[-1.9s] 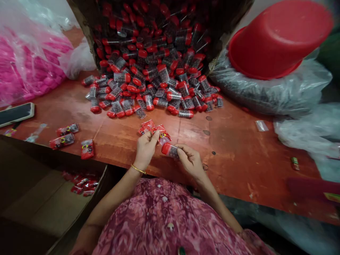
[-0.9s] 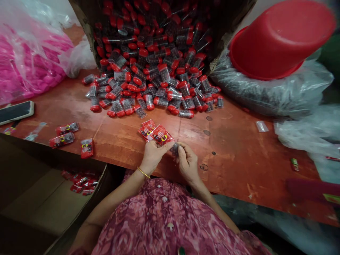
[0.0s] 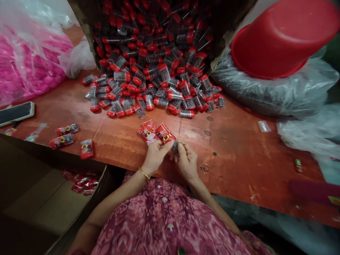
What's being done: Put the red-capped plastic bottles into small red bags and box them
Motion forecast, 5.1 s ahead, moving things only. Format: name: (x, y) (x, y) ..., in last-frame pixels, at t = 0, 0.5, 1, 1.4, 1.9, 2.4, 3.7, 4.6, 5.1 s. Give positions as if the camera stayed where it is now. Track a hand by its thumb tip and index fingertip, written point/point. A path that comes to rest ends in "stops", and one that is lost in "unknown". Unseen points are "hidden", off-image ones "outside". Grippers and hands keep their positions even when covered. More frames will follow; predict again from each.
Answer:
red-capped plastic bottle: (172, 145) (165, 139) (115, 132) (97, 137) stops
small red printed bag: (166, 135) (161, 136) (113, 132) (96, 137) stops
red-capped plastic bottle: (186, 113) (186, 113) (186, 114) (184, 119) (183, 119) (183, 119) (178, 145) (176, 144) (172, 142)
small red printed bag: hidden hidden hidden (151, 132) (152, 133) (156, 128) (158, 135) (163, 130) (163, 129)
left hand: (176, 141)/(173, 145) (166, 135)/(166, 138) (116, 127)/(126, 128) (137, 126)/(138, 126) (149, 132)/(150, 130) (156, 130)/(157, 130) (160, 131)/(161, 134) (170, 138)/(168, 135) (165, 132)/(168, 136)
right hand: (178, 143)/(173, 142) (172, 145)/(170, 142) (176, 119)/(178, 115) (179, 132)/(180, 129) (173, 139)/(172, 137) (163, 128)/(162, 136) (177, 148)/(177, 148) (173, 146)/(172, 146) (172, 143)/(170, 142)

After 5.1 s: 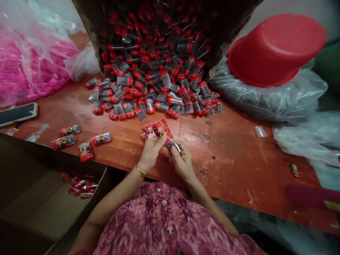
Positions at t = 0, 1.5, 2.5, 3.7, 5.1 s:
red-capped plastic bottle: (172, 145) (147, 134) (105, 144) stops
small red printed bag: (164, 132) (144, 133) (104, 145) stops
red-capped plastic bottle: hidden hidden (181, 136) (182, 133) (173, 155)
small red printed bag: hidden hidden (151, 135) (156, 135) (159, 139)
left hand: (166, 135)/(168, 139) (148, 134)/(154, 142) (153, 135)/(153, 130) (160, 135)/(158, 138) (159, 135)/(161, 138)
right hand: (172, 146)/(170, 145) (146, 144)/(145, 135) (178, 142)/(181, 130) (165, 138)/(162, 144) (174, 155)/(172, 157)

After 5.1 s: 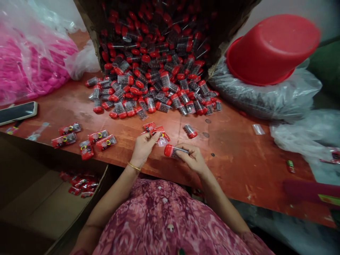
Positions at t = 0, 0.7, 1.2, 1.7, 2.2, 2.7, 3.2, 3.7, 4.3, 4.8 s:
red-capped plastic bottle: (175, 152) (171, 148) (169, 142) (161, 136) (142, 134) (91, 139) stops
small red printed bag: (161, 136) (161, 135) (161, 130) (157, 134) (140, 134) (91, 140) stops
red-capped plastic bottle: (190, 131) (190, 131) (190, 131) (190, 131) (190, 131) (186, 136) (188, 134) (188, 134) (187, 137) (181, 139)
small red printed bag: hidden hidden hidden hidden hidden (152, 133) (152, 133) (165, 130) (161, 132) (159, 136)
left hand: (161, 132)/(162, 135) (163, 134)/(163, 135) (168, 136)/(166, 138) (167, 137)/(166, 139) (146, 129)/(149, 134) (150, 130)/(147, 126) (152, 132)/(152, 128) (163, 134)/(162, 136) (164, 131)/(162, 135) (161, 129)/(160, 135)
right hand: (175, 152)/(173, 153) (172, 147)/(170, 150) (171, 143)/(166, 143) (169, 140)/(166, 142) (158, 137)/(162, 140) (192, 140)/(182, 135) (170, 139)/(168, 136) (169, 133)/(167, 140) (188, 134)/(192, 142) (183, 142)/(182, 140)

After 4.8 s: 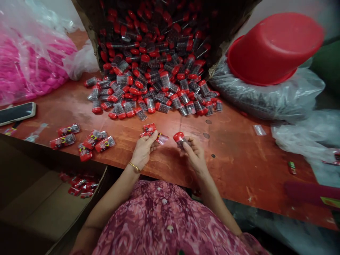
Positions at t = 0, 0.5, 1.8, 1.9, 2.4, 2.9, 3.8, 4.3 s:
red-capped plastic bottle: (181, 140) (176, 151) (154, 135) (132, 134) (102, 139) stops
small red printed bag: (158, 137) hidden (151, 133) (129, 134) (101, 140) stops
red-capped plastic bottle: hidden hidden hidden hidden (172, 123) (175, 133) (178, 132) (178, 132)
right hand: (182, 143)/(182, 141) (177, 150)/(175, 150) (157, 137)/(164, 139) (161, 125)/(165, 124) (177, 124)/(171, 119) (177, 136)/(174, 131) (155, 135)/(158, 135) (157, 135)/(159, 134)

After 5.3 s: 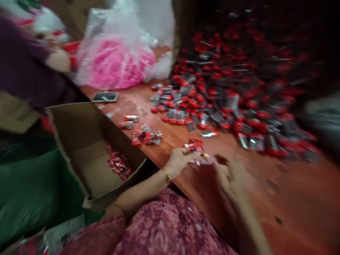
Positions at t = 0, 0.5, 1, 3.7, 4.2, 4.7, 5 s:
red-capped plastic bottle: (222, 161) (217, 164) (212, 168) hidden hidden (218, 172) (218, 169)
small red printed bag: (200, 157) (197, 157) (193, 156) hidden hidden (211, 154) (213, 160)
left hand: (205, 152)/(198, 156) (204, 151)/(200, 152) (200, 142)/(198, 148) unknown

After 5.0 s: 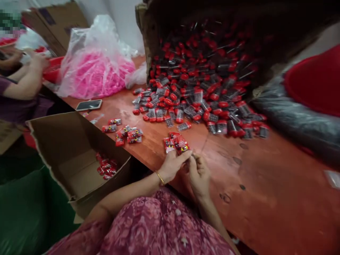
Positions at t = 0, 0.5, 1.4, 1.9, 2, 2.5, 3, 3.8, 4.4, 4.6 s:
red-capped plastic bottle: (186, 152) (176, 151) (127, 140) hidden hidden hidden hidden hidden hidden hidden
small red printed bag: (182, 145) (173, 147) (126, 140) hidden hidden hidden hidden hidden hidden hidden
red-capped plastic bottle: (184, 126) (184, 126) (184, 126) (184, 126) (184, 126) (184, 126) (184, 126) (184, 132) (198, 144) (198, 144)
left hand: (193, 149)/(190, 155) (181, 152)/(181, 155) (113, 137)/(117, 133) (146, 134)/(143, 127) (143, 131)/(142, 127) (145, 128)/(142, 121) (171, 152)/(169, 142) (170, 141)/(172, 138) (170, 137)/(172, 136) (175, 138)/(175, 135)
right hand: (190, 155)/(187, 154) (177, 156)/(182, 159) (183, 150)/(186, 151) (184, 150)/(186, 151) (184, 151)/(185, 151) (183, 150)/(183, 151) (176, 135)/(179, 137) (184, 134)/(183, 128) (181, 142)/(179, 143) (176, 138)/(172, 140)

